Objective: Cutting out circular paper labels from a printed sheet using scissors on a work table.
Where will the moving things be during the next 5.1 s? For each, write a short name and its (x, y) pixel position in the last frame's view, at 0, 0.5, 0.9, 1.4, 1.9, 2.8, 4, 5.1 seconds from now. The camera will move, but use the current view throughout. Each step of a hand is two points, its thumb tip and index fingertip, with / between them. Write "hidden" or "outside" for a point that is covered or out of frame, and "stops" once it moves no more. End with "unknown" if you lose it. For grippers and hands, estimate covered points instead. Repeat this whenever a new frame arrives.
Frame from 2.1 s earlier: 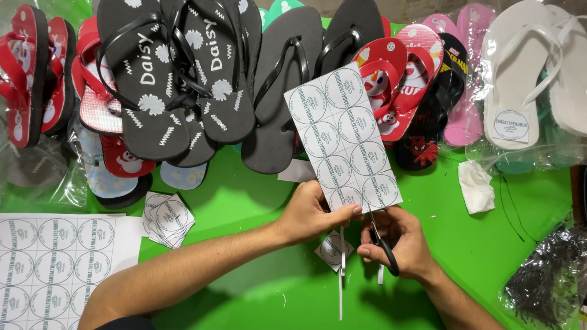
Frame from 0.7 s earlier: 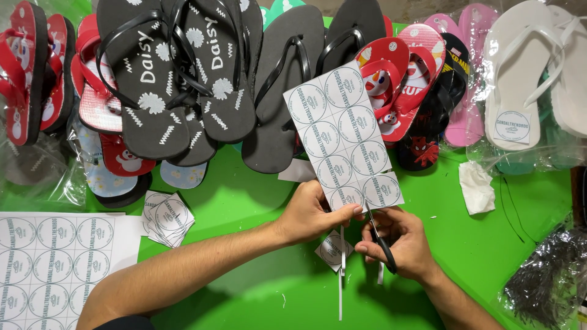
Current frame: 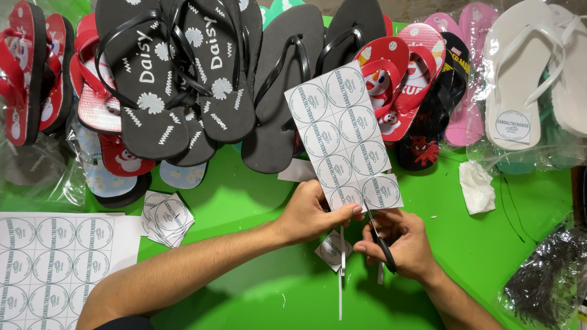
printed label sheet strip: (343, 138) (344, 140) (342, 140) (342, 143) (343, 145) (343, 145) (345, 151) (346, 154)
left hand: (359, 206)/(356, 211) (358, 207)/(355, 212) (353, 203)/(350, 197) (355, 205)/(356, 194) stops
right hand: (354, 248)/(358, 214) (354, 249)/(358, 215) (354, 250)/(358, 213) (355, 249)/(359, 211) (355, 250)/(359, 210) (353, 249)/(359, 217) (354, 251)/(360, 226) (354, 250)/(364, 234)

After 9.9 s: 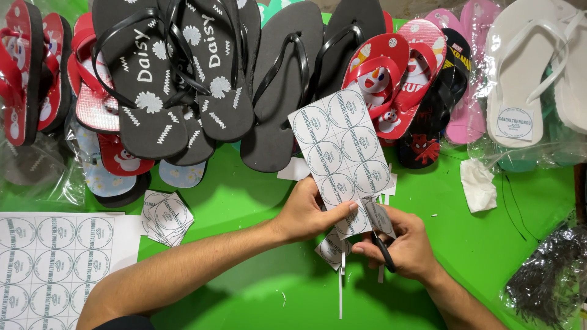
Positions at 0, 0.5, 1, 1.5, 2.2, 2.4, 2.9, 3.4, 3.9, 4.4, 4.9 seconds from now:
printed label sheet strip: (343, 158) (332, 153) (336, 153) (348, 163) (352, 173) (353, 174) (355, 178) (353, 176) (354, 177) (350, 180) (350, 183)
black-handled scissors: (379, 242) (379, 248) (386, 231) (383, 250) (381, 248) (381, 249) (387, 254) (390, 254) (389, 254) (387, 254) (390, 258)
left hand: (355, 204)/(354, 197) (348, 200)/(349, 188) (348, 201)/(346, 177) (356, 212)/(349, 175) (358, 219)/(350, 172) (358, 224)/(352, 180) (354, 208)/(354, 209) (356, 215)/(356, 210) (354, 213)/(352, 203) (346, 196)/(346, 181) (349, 203)/(347, 185)
right hand: (354, 249)/(361, 222) (358, 259)/(358, 208) (366, 236)/(397, 167) (357, 251)/(366, 201) (357, 254)/(362, 205) (355, 252)/(362, 205) (362, 260)/(366, 204) (362, 250)/(366, 203) (362, 250)/(368, 209) (360, 251)/(368, 212) (359, 254)/(360, 211)

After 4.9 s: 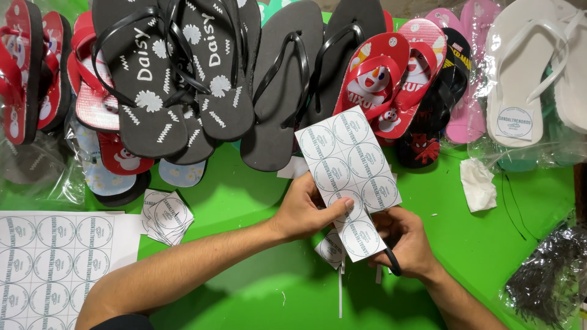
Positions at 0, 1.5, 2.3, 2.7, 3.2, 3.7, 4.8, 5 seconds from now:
left hand: (349, 202)/(348, 184) (349, 202)/(347, 182) (346, 192)/(342, 179) (344, 194)/(342, 182) (340, 184)/(341, 175) (347, 195)/(349, 183) (351, 199)/(353, 182) (350, 200)/(353, 184)
right hand: (360, 253)/(360, 211) (359, 252)/(361, 219) (358, 253)/(361, 223) (359, 252)/(362, 206) (359, 256)/(368, 223) (358, 251)/(361, 214) (358, 257)/(362, 210) (359, 259)/(363, 209)

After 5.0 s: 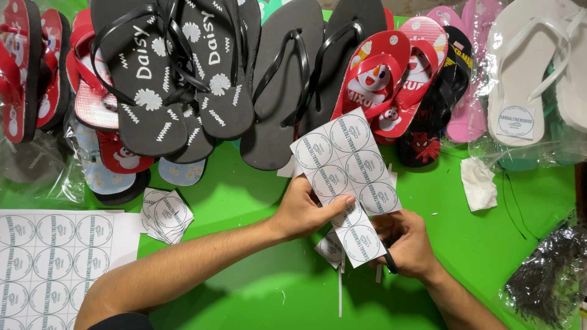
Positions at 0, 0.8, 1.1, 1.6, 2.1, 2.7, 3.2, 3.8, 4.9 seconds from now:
printed label sheet strip: (348, 185) (350, 187) (353, 192) (352, 192) (352, 192) (350, 193) (352, 196) stops
left hand: (351, 199)/(353, 183) (351, 202)/(353, 189) (354, 207)/(355, 195) (354, 206)/(355, 194) (354, 205)/(354, 192) (353, 205)/(354, 189) (352, 204)/(353, 183) (353, 206)/(355, 191) (353, 207)/(354, 192)
right hand: (359, 259)/(363, 208) (358, 257)/(362, 208) (357, 256)/(361, 214) (356, 256)/(360, 214) (356, 257)/(361, 217) (356, 251)/(362, 220) (357, 254)/(361, 219) (359, 254)/(364, 217) (355, 258)/(361, 226)

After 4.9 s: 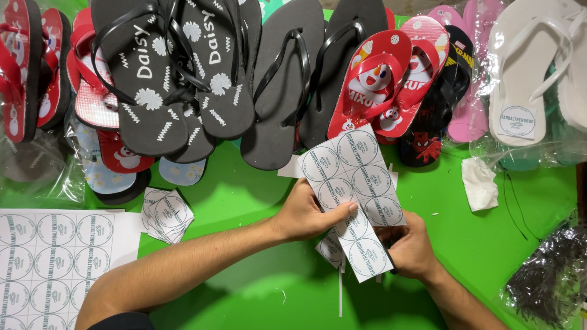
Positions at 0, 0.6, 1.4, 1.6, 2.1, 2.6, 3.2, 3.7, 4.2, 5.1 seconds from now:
printed label sheet strip: (353, 197) (355, 200) (355, 200) (354, 199) (350, 194) (340, 191) (351, 215) (381, 174) (359, 171) (352, 161)
black-handled scissors: (390, 259) (391, 259) (389, 257) (389, 257) (383, 250) (396, 240) (405, 235) (422, 227) (393, 229) (398, 241)
left hand: (354, 206)/(355, 191) (354, 207)/(355, 194) (354, 206)/(353, 195) (354, 207)/(353, 195) (352, 202)/(352, 186) (338, 194)/(337, 186) (341, 216)/(345, 186) (295, 212)/(362, 192) (354, 200)/(346, 222) (352, 191)/(340, 214)
right hand: (356, 257)/(362, 225) (359, 251)/(365, 217) (356, 255)/(360, 216) (357, 251)/(363, 224) (357, 255)/(365, 228) (369, 245)/(377, 230) (382, 241)/(385, 215) (401, 235)/(425, 179) (369, 234)/(389, 182) (373, 246)/(379, 211)

